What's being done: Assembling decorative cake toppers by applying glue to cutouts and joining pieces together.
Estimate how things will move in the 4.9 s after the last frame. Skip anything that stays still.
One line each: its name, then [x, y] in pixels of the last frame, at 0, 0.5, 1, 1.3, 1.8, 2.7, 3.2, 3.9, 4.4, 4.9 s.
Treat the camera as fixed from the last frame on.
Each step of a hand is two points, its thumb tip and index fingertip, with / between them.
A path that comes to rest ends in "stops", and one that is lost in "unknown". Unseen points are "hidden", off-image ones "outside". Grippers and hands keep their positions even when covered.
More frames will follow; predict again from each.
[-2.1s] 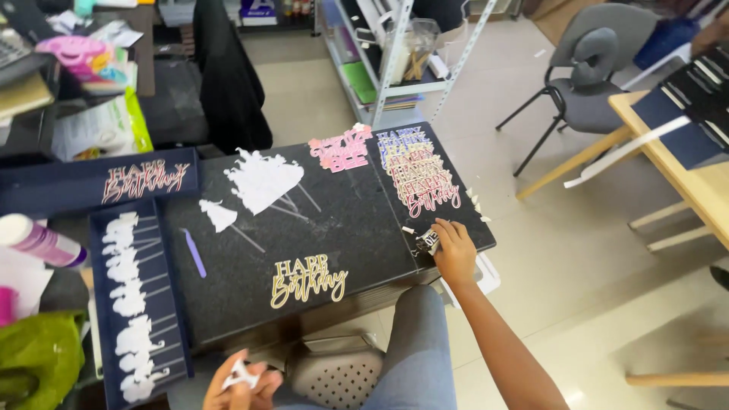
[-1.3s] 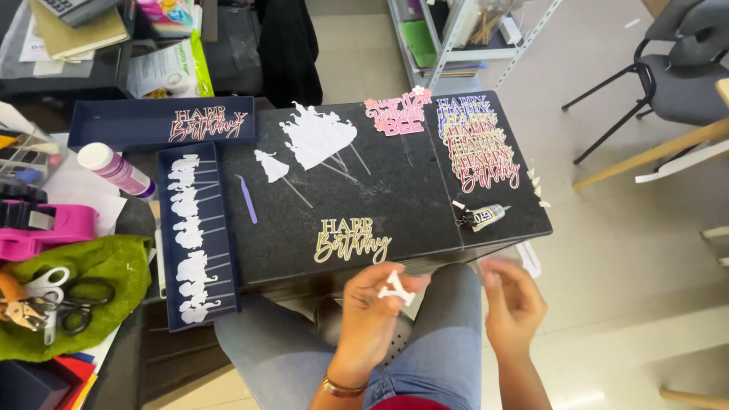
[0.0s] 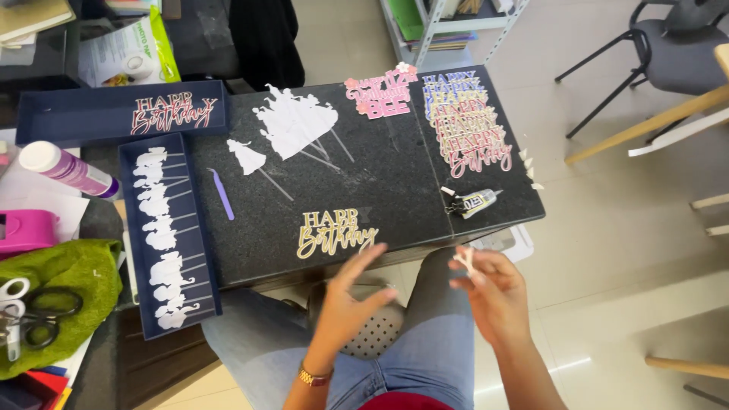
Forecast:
small letter Y cutout: [465, 261] [362, 207] [352, 201] [352, 200] [352, 204] [362, 207] [363, 211] hidden hidden hidden
left hand: [395, 293]/[385, 249] [350, 225]/[351, 208] [346, 218]/[349, 203] [346, 217]/[349, 202] [350, 219]/[349, 204] [361, 225]/[359, 205] stops
right hand: [469, 274]/[469, 258] [365, 216]/[360, 200] [357, 209]/[353, 202] [358, 210]/[354, 203] [359, 214]/[354, 206] [377, 214]/[367, 206] [378, 218]/[366, 211] [374, 225]/[367, 212] stops

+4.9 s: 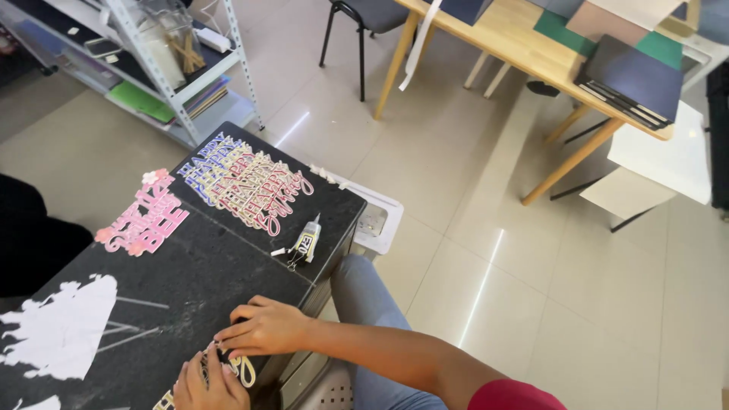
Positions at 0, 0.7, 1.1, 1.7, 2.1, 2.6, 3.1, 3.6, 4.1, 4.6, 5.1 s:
small letter Y cutout: hidden hidden hidden hidden hidden hidden [211, 356] [211, 356] [211, 356] [213, 351] [319, 335]
gold Happy Birthday topper: [211, 382] [211, 382] [211, 382] [211, 382] [211, 382] [211, 382] [211, 382] [211, 382] [211, 382] [237, 383] [318, 372]
left hand: [222, 362]/[211, 347] [223, 358]/[209, 343] [223, 358]/[209, 341] [221, 358]/[209, 347] [220, 358]/[210, 344] [225, 365]/[212, 346] [251, 392]/[180, 387] [248, 388]/[177, 384] [239, 404]/[160, 403] outside/[213, 405] outside/[273, 406]
right hand: [230, 356]/[220, 345] [230, 352]/[220, 343] [231, 352]/[220, 344] [231, 351]/[217, 342] [230, 352]/[222, 344] [229, 350]/[215, 342] [232, 346]/[222, 338] [243, 373]/[250, 398] [220, 384]/[233, 402] [264, 396]/[269, 404] [369, 353]/[346, 354]

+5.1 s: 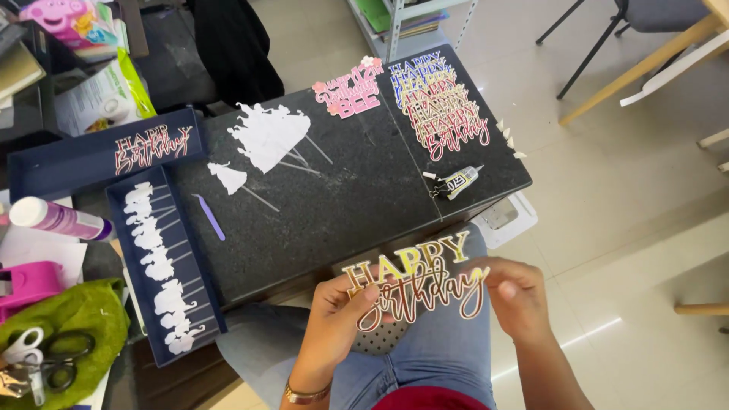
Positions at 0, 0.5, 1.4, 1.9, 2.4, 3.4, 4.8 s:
small letter Y cutout: [456, 246] [470, 262] [458, 248] hidden hidden hidden hidden
gold Happy Birthday topper: [415, 281] [420, 291] [407, 278] [427, 274] [437, 252] [465, 124] [435, 143]
small white glue cap: [429, 175] [429, 175] [429, 175] [429, 175] [429, 175] [429, 175] [363, 221]
left hand: [375, 289]/[386, 272] [385, 303]/[397, 284] [373, 281]/[385, 262] unknown
right hand: [496, 284]/[468, 275] [473, 268]/[468, 275] [469, 251]/[460, 252] [470, 249]/[466, 261] [538, 226]/[519, 233] [485, 143]/[499, 123] [472, 175]/[452, 167]

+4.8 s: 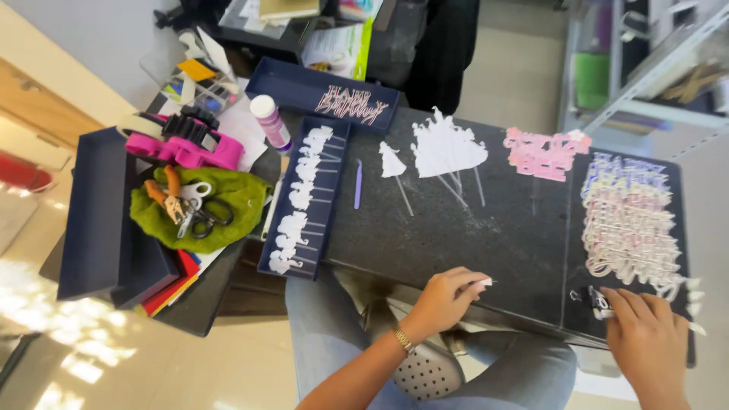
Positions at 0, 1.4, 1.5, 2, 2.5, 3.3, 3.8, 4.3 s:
glue tube with binder clip: [604, 303] [635, 391] [633, 390] [631, 386] [638, 397] [548, 364] [532, 346] [542, 357]
small white glue cap: [485, 282] [535, 392] [534, 391] [527, 386] [517, 387] [483, 372] [474, 354] [485, 350]
left hand: [480, 285]/[490, 282] [518, 395]/[531, 390] [516, 392]/[530, 388] [511, 388]/[522, 383] [503, 392]/[516, 377] [483, 361]/[487, 399] [489, 370]/[485, 331] [482, 352]/[492, 366]
right hand: [624, 315]/[606, 292] [627, 407]/[626, 360] [624, 405]/[626, 359] [609, 396]/[622, 357] [589, 400]/[618, 361] [523, 377]/[522, 342] [507, 352]/[510, 329] [508, 357]/[509, 335]

